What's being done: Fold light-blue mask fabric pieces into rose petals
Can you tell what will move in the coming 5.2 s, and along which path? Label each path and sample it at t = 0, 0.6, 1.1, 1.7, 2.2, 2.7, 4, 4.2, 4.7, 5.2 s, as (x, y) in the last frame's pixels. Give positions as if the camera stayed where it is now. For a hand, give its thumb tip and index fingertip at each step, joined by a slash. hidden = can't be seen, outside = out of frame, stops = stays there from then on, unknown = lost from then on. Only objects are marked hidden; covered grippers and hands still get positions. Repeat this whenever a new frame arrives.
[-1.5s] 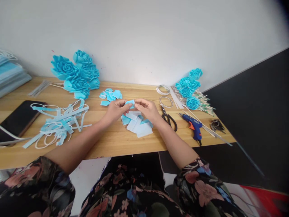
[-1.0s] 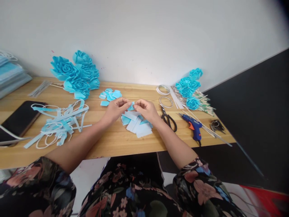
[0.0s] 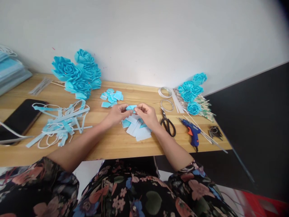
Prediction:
left hand: (134, 112)/(129, 114) (133, 110)/(129, 112) (133, 110)/(128, 113) (133, 109)/(129, 112) (133, 109)/(128, 112) (134, 110)/(128, 113) (131, 107)/(127, 111) stops
right hand: (135, 109)/(136, 111) (136, 106)/(136, 112) (136, 107)/(136, 112) (134, 111)/(136, 112) (134, 110)/(136, 113) (135, 110)/(136, 112) (165, 115)/(164, 115) (167, 115)/(164, 115) (168, 111)/(165, 110) (161, 110)/(160, 111)

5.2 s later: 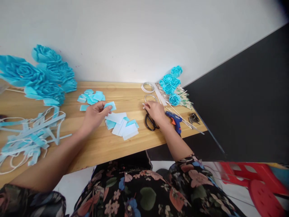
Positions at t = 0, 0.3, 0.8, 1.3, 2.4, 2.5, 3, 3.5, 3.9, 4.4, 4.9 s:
light-blue mask fabric piece: (110, 106) (110, 106) (113, 108) (113, 109) (116, 112) (116, 113) (117, 114) (119, 122) (119, 127) stops
small white tape piece: hidden hidden (146, 104) (148, 104) (135, 101) (130, 106) (119, 111) (120, 119) (119, 124) stops
left hand: (112, 107)/(109, 111) (112, 107)/(109, 111) (115, 109)/(111, 114) (115, 109)/(111, 114) (118, 113)/(112, 117) (118, 114)/(113, 118) (119, 116)/(113, 120) (122, 124)/(117, 126) (121, 130)/(116, 131) stops
right hand: (145, 105)/(145, 107) (147, 105)/(145, 107) (148, 104)/(147, 105) (150, 102)/(149, 102) (137, 102)/(134, 103) (134, 106)/(131, 106) (124, 111)/(119, 110) (123, 117)/(118, 118) (124, 123)/(118, 124) stops

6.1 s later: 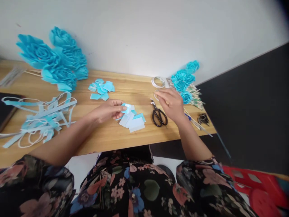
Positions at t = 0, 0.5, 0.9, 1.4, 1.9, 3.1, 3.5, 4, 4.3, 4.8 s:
small white tape piece: (153, 103) (153, 103) (154, 103) (153, 103) (130, 107) (129, 106) (129, 105) hidden hidden hidden
left hand: (129, 111)/(122, 112) (130, 111)/(123, 113) (131, 111)/(123, 113) (130, 110)/(123, 113) (129, 108)/(125, 111) (129, 108)/(125, 112) (129, 108)/(126, 111) (127, 107)/(127, 110) (127, 104)/(125, 109) (129, 107)/(125, 114)
right hand: (160, 98)/(152, 95) (156, 106)/(156, 107) (157, 105)/(155, 105) (157, 103)/(155, 103) (136, 110)/(131, 109) (133, 110)/(129, 111) (133, 110)/(128, 109) (134, 109)/(129, 109) (133, 109)/(128, 108) (137, 105)/(133, 100)

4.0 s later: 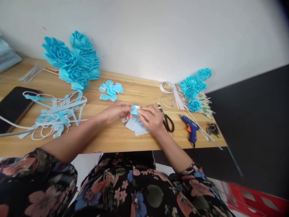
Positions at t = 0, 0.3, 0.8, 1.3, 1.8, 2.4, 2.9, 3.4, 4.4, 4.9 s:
left hand: (135, 110)/(134, 113) (135, 107)/(132, 112) (137, 110)/(132, 117) (141, 115)/(134, 117) (137, 112)/(133, 113) (139, 113)/(132, 116) (138, 111)/(134, 114) (137, 113)/(134, 115) (137, 109)/(132, 112) (137, 112)/(133, 112)
right hand: (141, 112)/(137, 112) (140, 113)/(136, 111) (145, 109)/(141, 103) (140, 112)/(139, 102) (141, 110)/(140, 102) (146, 106)/(143, 101) (141, 109)/(140, 102) stops

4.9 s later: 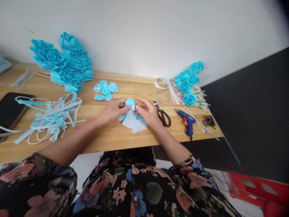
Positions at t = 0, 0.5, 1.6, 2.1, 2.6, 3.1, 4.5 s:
light-blue mask fabric piece: (130, 103) (130, 103) (133, 103) (133, 103) (132, 104) (130, 101) (127, 93)
left hand: (132, 109)/(129, 109) (132, 109)/(128, 109) (131, 102)/(126, 112) (132, 108)/(127, 110) (134, 108)/(128, 112) (132, 104)/(126, 110) (128, 99)/(124, 100)
right hand: (136, 107)/(134, 99) (137, 106)/(135, 103) (136, 107)/(136, 101) (137, 107)/(136, 99) (137, 107)/(135, 99) (158, 102)/(155, 100) (150, 123)/(148, 119)

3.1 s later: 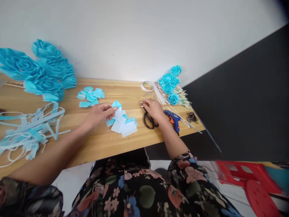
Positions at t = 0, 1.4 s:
light-blue mask fabric piece: (116, 106) (113, 99)
left hand: (119, 109)/(114, 115) (114, 104)/(111, 105)
right hand: (145, 104)/(143, 103) (139, 126)/(137, 122)

